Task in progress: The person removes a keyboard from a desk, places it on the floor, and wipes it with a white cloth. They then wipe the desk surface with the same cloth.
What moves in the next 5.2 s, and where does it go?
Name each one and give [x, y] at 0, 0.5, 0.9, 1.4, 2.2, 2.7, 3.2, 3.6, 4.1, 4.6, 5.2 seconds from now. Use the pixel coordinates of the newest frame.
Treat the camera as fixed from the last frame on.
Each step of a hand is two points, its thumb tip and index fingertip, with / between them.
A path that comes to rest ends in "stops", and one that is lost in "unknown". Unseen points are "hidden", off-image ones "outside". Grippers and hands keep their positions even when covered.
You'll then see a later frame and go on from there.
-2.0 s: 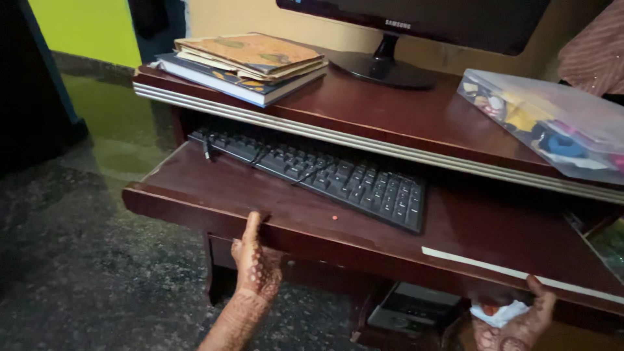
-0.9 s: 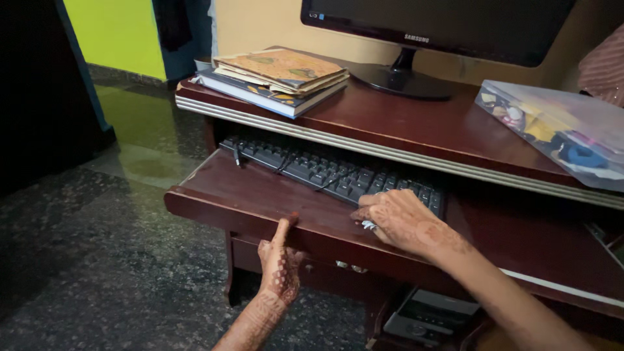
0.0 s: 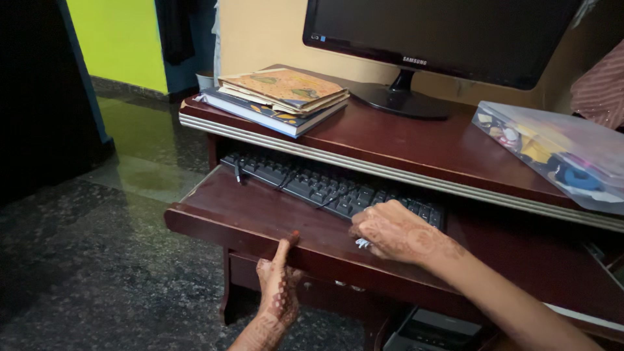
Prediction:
black wired keyboard: [335, 192] [335, 192] [335, 192] [335, 192] [335, 192] [342, 194] [354, 195] [361, 198] [359, 225] [146, 320] outside
white cloth: [363, 243] [480, 130] [501, 146] [486, 252] [449, 218] [450, 215] [458, 217] [483, 228] [555, 279] [398, 330] outside
left hand: [287, 238]/[293, 241] [285, 236]/[294, 240] [285, 232]/[289, 239] [191, 208]/[148, 200] [248, 178]/[243, 150] [291, 188]/[307, 165] [289, 182]/[293, 177] [287, 182]/[300, 167] [257, 214]/[264, 194] outside outside
right hand: [371, 238]/[359, 236] [464, 147]/[462, 134] [493, 158]/[492, 145] [459, 255]/[474, 239] [430, 204]/[458, 227] [437, 194]/[429, 195] [434, 197]/[424, 198] [463, 214]/[450, 210] [479, 266]/[460, 257] unknown

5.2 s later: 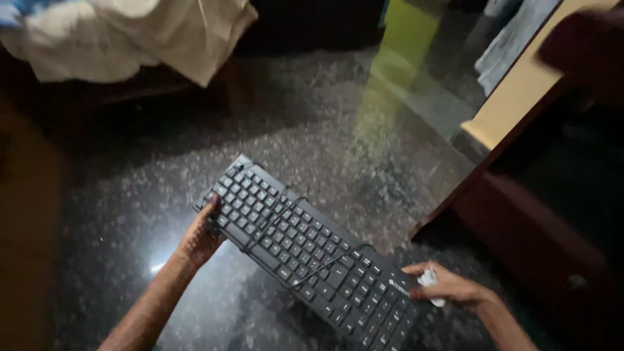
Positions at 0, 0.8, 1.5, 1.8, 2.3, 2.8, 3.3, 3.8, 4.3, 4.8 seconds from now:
black wired keyboard: [307, 255] [311, 271] [315, 265] [316, 262] [315, 262] [322, 264] [337, 268] [338, 263] [343, 262] [344, 266]
white cloth: [430, 284] [392, 240] [291, 264] [353, 249] [362, 234] [370, 236] [298, 238] [288, 238] [265, 237] [264, 253]
left hand: [215, 197]/[228, 200] [241, 282]/[253, 297] [244, 281]/[232, 287] [241, 279]/[235, 284] [220, 268]/[215, 272] [239, 264]/[232, 267] [252, 266]/[246, 264] [251, 263]/[248, 260] [254, 264]/[252, 264] [256, 264]/[253, 268]
right hand: [413, 292]/[406, 273] [381, 242]/[385, 238] [288, 264]/[276, 258] [336, 247]/[335, 231] [359, 242]/[365, 225] [360, 249]/[360, 243] [297, 250]/[299, 238] [292, 250]/[287, 232] [275, 241]/[271, 237] [282, 255]/[275, 250]

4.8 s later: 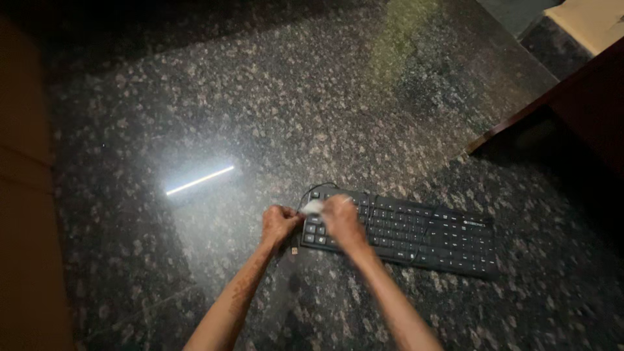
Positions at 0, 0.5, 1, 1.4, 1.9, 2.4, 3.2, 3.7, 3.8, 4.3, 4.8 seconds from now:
black wired keyboard: [397, 232] [397, 235] [396, 231] [398, 230] [398, 232] [404, 236] [392, 241] [400, 238] [403, 233] [395, 189] [420, 223]
white cloth: [312, 208] [307, 233] [364, 231] [344, 213] [357, 196] [345, 191] outside stops
left hand: [302, 217]/[298, 220] [305, 213]/[298, 214] [301, 217]/[298, 204] [304, 213]/[305, 204] [303, 213]/[304, 205] [310, 219]/[308, 208] [312, 192]/[303, 177] [328, 211]/[319, 221] [331, 196]/[326, 203] [350, 154]/[383, 160] [309, 91]/[299, 103]
right hand: [332, 212]/[325, 206] [332, 220]/[333, 219] [369, 236]/[372, 239] [357, 216]/[359, 218] [368, 203]/[362, 193] [358, 196]/[351, 189] [434, 282]/[432, 259] [427, 250]/[425, 210] [433, 221]/[430, 209] [448, 186]/[443, 194] [468, 208]/[484, 193]

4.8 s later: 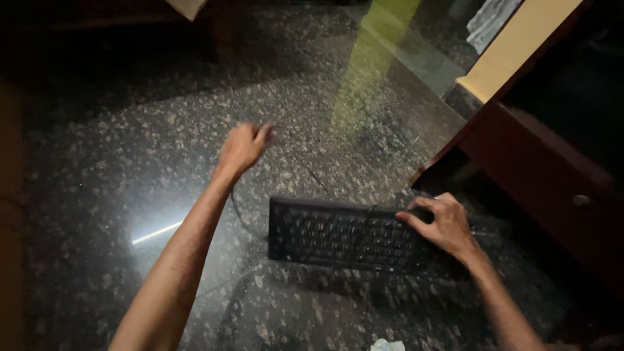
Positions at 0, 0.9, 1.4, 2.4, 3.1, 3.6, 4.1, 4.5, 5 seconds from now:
black wired keyboard: [375, 239] [384, 200] [385, 225] [360, 246] [381, 232] [354, 222] [324, 214] [296, 223] [324, 244]
white cloth: [387, 346] [387, 346] [387, 346] [387, 346] [387, 346] [387, 346] [387, 346] [387, 346] [389, 312]
left hand: [269, 133]/[262, 143] [367, 193]/[354, 180] [305, 143]/[305, 143] [257, 82]/[264, 74] [243, 154]/[251, 149] [302, 169]/[320, 172] [277, 189]/[298, 189] [257, 223]/[273, 218] [292, 255]/[311, 258]
right hand: [404, 216]/[415, 204] [400, 185]/[422, 187] [404, 213]/[417, 201] [399, 219]/[402, 229] [410, 211]/[406, 218] [386, 212]/[387, 198] [412, 202]/[409, 205] [392, 299]/[400, 284] [385, 333]/[376, 317]

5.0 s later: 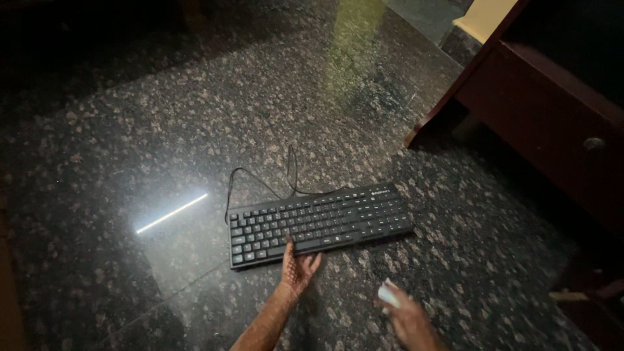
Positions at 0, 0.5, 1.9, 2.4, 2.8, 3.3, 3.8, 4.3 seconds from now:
white cloth: [388, 295] [358, 187] [389, 188] [365, 201] [317, 225] [307, 216] [332, 195] [338, 201]
left hand: [286, 238]/[308, 238] [309, 252]/[306, 246] [293, 229]/[284, 212] [293, 228]/[284, 211] [293, 228]/[284, 211] [293, 227]/[283, 210] [280, 228]/[273, 206] [246, 242]/[243, 217]
right hand: [388, 309]/[378, 294] [365, 199]/[356, 188] [402, 211]/[392, 202] [390, 221]/[375, 210] [354, 232]/[334, 220] [329, 236]/[317, 229] [346, 218]/[337, 210] [358, 219]/[346, 207]

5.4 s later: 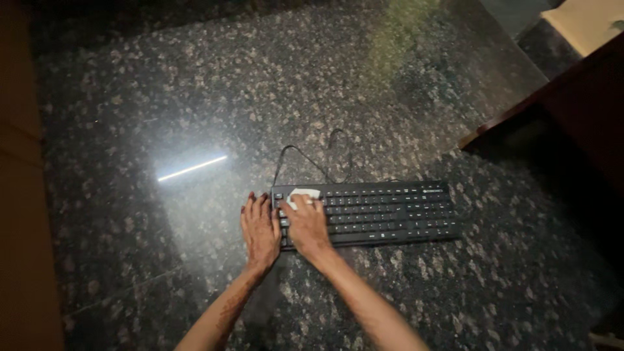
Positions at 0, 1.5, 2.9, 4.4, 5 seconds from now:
white cloth: [304, 197] [363, 209] [411, 228] [400, 217] [392, 217]
left hand: [275, 212]/[268, 199] [271, 208]/[269, 196] [275, 208]/[271, 196] [290, 211]/[283, 191] [295, 214]/[284, 191]
right hand: [297, 219]/[286, 202] [369, 232]/[360, 216] [412, 248]/[402, 225] [401, 234]/[392, 217] [400, 228]/[395, 217]

